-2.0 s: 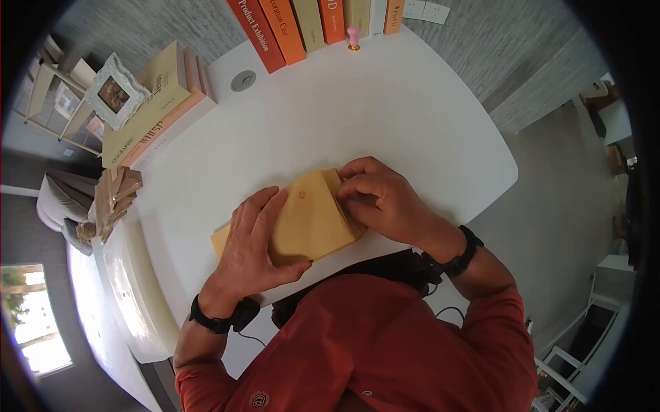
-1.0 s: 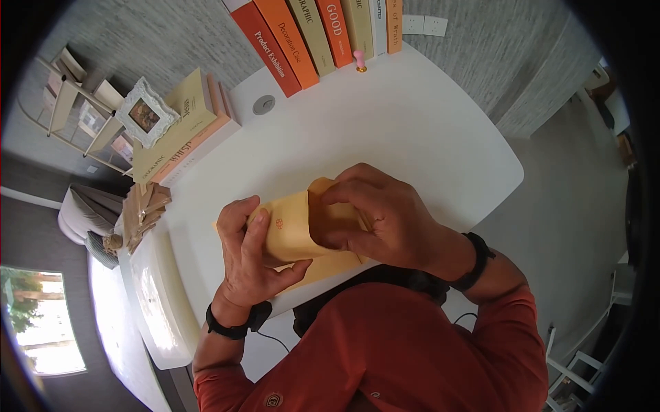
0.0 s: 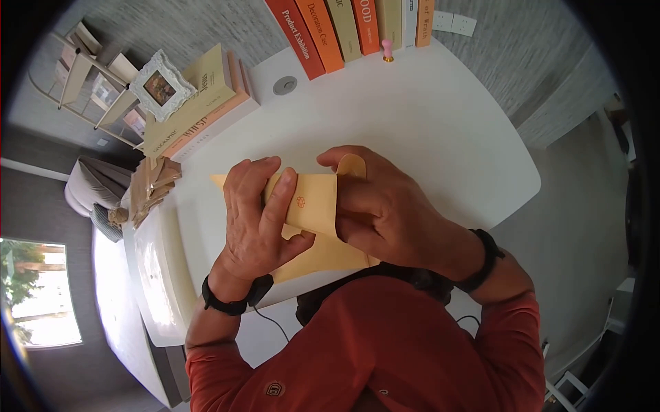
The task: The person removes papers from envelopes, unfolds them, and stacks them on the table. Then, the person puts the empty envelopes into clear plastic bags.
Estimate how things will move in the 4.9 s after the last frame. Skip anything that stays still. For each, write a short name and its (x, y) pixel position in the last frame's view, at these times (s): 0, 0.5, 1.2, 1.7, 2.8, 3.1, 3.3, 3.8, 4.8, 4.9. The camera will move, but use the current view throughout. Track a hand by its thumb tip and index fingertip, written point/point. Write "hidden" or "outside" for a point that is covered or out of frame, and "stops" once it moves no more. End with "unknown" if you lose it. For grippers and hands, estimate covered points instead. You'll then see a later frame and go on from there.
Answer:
yellow paper envelope: (292, 201) (277, 176) (262, 167) stops
yellow paper envelope: (320, 257) (320, 257) (320, 257) (320, 257) (320, 257) (320, 257) (320, 257) (320, 257) (295, 214) (259, 202)
tan sheet music with ornate header: hidden (354, 146) (374, 151) (359, 167) (476, 43) (430, 97) (431, 103) (431, 115) stops
left hand: (309, 224)/(296, 169) (286, 212)/(275, 135) (304, 185)/(306, 119) (311, 211)/(332, 185) (283, 183)/(286, 167) (285, 216)/(288, 207) (288, 215)/(291, 206) (323, 277)/(322, 204) (306, 247)/(291, 181) (277, 240)/(256, 164)
right hand: (340, 220)/(328, 203) (390, 141)/(367, 141) (413, 124)/(399, 128) (404, 126)/(384, 136) (484, 89)/(493, 95) (442, 133)/(449, 132) (435, 153)/(450, 126) (439, 148)/(462, 110) (353, 198)/(343, 186) (368, 176)/(363, 169)

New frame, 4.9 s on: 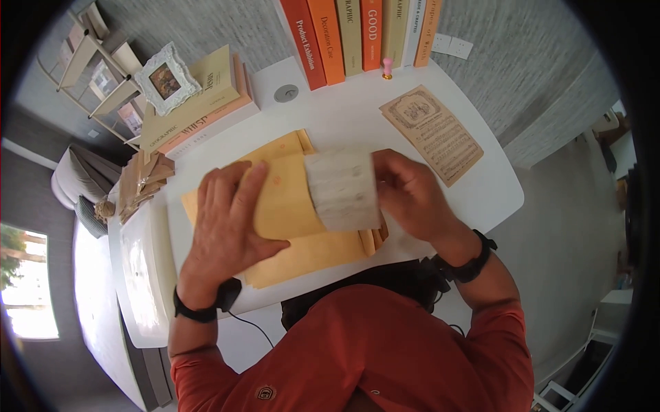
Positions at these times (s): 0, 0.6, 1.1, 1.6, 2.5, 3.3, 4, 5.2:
yellow paper envelope: (263, 201) (222, 178) (222, 178) (222, 178) (222, 178) (222, 178) (222, 178) hidden
yellow paper envelope: (304, 254) (304, 254) (304, 254) (304, 254) (304, 254) (304, 254) (303, 221) (227, 180)
cream sheet music, Horace Greeley's March: (342, 190) (348, 182) (346, 195) (362, 193) (366, 151) (440, 130) (429, 132) (429, 132)
left hand: (275, 240)/(266, 163) (289, 217)/(303, 194) (289, 195)/(293, 184) (273, 165)/(291, 143) (322, 159)/(336, 137) (331, 269)/(330, 199) (320, 254)/(312, 183) (288, 220)/(305, 184)
right hand: (369, 182)/(364, 175) (394, 165)/(385, 163) (389, 178)/(381, 171) (419, 190)/(414, 138) (413, 155)/(402, 143) (458, 120)/(454, 109) (356, 225)/(353, 207) (404, 161)/(396, 160)

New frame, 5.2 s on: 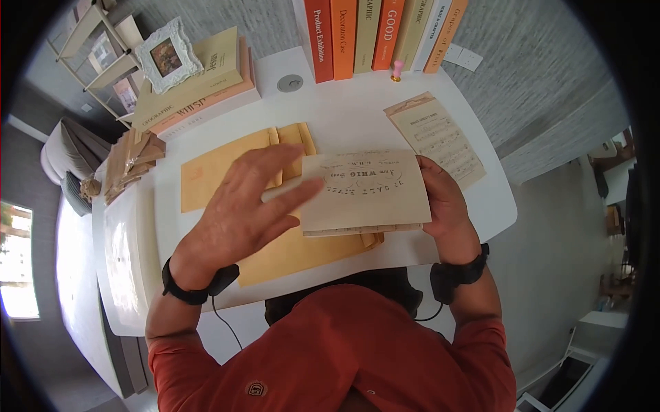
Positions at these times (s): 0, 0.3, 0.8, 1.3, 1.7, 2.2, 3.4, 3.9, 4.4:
yellow paper envelope: (294, 252) (294, 252) (294, 252) (294, 252) (294, 252) (294, 252) (238, 177) (221, 167) (221, 167)
cream sheet music with oval lettering: (365, 193) (354, 198) (361, 207) (331, 187) (477, 152) (450, 144) (429, 136) stops
brown newspaper-style sheets: hidden hidden hidden hidden hidden hidden (367, 165) (352, 199) (344, 189)
left hand: (285, 218)/(309, 182) (294, 232)/(301, 213) (301, 243)/(315, 227) (279, 167)/(273, 131) (317, 203)/(313, 159) (328, 266)/(327, 194) (255, 216)/(263, 136) (302, 228)/(310, 213) (296, 197)/(298, 178)
right hand: (409, 168)/(401, 166) (392, 178)/(389, 164) (397, 175)/(389, 156) (411, 189)/(401, 168) (515, 135)/(510, 119) (467, 117)/(467, 116) (413, 166)/(416, 168) (393, 171)/(394, 161) (410, 162)/(402, 156)

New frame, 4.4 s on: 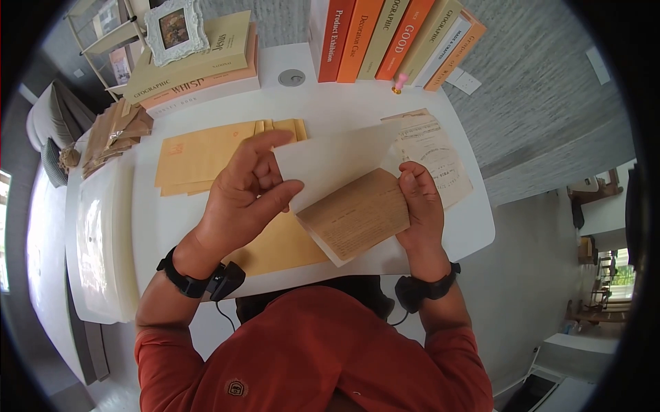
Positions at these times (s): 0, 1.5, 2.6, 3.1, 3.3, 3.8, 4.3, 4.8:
yellow paper envelope: (276, 247) (276, 247) (297, 221) (243, 198) (222, 159) (213, 159) stops
brown newspaper-style sheets: (345, 193) (480, 173) (437, 156) stops
tan sheet music, Nathan Vehon bundle: hidden hidden hidden (352, 203) (372, 187) (358, 213) (357, 219) (343, 197)
left hand: (295, 195)/(300, 176) (323, 243)/(328, 197) (297, 251)/(318, 189) (245, 247)/(267, 166) (222, 202)/(236, 127) (296, 232)/(322, 215) (297, 238)/(319, 230) (287, 201)/(289, 186)
right hand: (408, 175)/(400, 168) (501, 174)/(495, 159) (357, 230)/(356, 210) (414, 196)/(406, 192) (431, 183)/(423, 180) (390, 190)/(385, 186) (393, 191)/(389, 178) (406, 194)/(402, 182)

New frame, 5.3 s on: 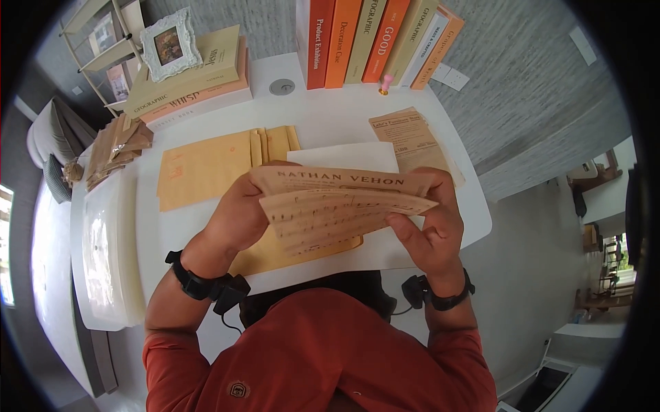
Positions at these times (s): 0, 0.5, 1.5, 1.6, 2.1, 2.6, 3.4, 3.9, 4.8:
yellow paper envelope: (278, 255) (278, 255) (278, 255) (278, 255) (314, 216) (294, 217) (221, 173) stops
tan sheet music, Nathan Vehon bundle: (342, 201) (369, 170) (421, 156) stops
brown sheet music with picture: hidden hidden hidden hidden hidden hidden (342, 206) (338, 214) (325, 201)
left hand: (289, 199)/(306, 172) (325, 173)/(339, 158) (308, 262)/(315, 199) (306, 260)/(316, 196) (299, 249)/(315, 189) (306, 244)/(332, 195) (284, 233)/(294, 218) (281, 221)/(306, 205) (269, 194)/(270, 172)
right hand: (402, 209)/(404, 178) (428, 180)/(414, 167) (447, 148)/(453, 138) (427, 170)/(430, 158) (351, 220)/(351, 198) (345, 205)/(340, 195) (385, 185)/(376, 182) (383, 201)/(370, 194) (383, 200)/(370, 179)

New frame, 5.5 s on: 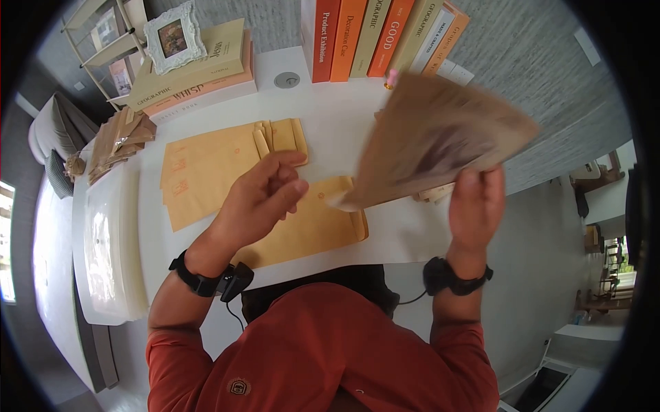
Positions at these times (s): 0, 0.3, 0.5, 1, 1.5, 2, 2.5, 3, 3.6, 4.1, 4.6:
yellow paper envelope: (301, 224) (301, 224) (301, 224) (308, 216) (314, 218) (320, 214) (304, 201) (305, 199) (228, 164) stops
brown sheet music with picture: (438, 142) (457, 141) (437, 151) (429, 153) stops
beige sheet music with brown insert: hidden hidden hidden hidden hidden (380, 207) (379, 207) (384, 209) (376, 187) (360, 209) (359, 216)
left hand: (304, 190)/(304, 166) (306, 259)/(309, 194) (306, 258)/(313, 195) (301, 251)/(316, 185) (306, 247)/(327, 195) (306, 248)/(331, 196) (299, 235)/(319, 180) (294, 237)/(322, 178) (236, 188)/(250, 128) (296, 209)/(325, 183) (309, 222)/(332, 209)
right hand: (473, 168)/(469, 149) (483, 129)/(480, 128) (460, 138)/(458, 136) (366, 224)/(367, 202) (360, 207)/(376, 188) (367, 211)/(371, 175) (386, 200)/(387, 165) (384, 195)/(379, 180) (418, 174)/(412, 162) (394, 187)/(385, 178) (392, 190)/(383, 182)

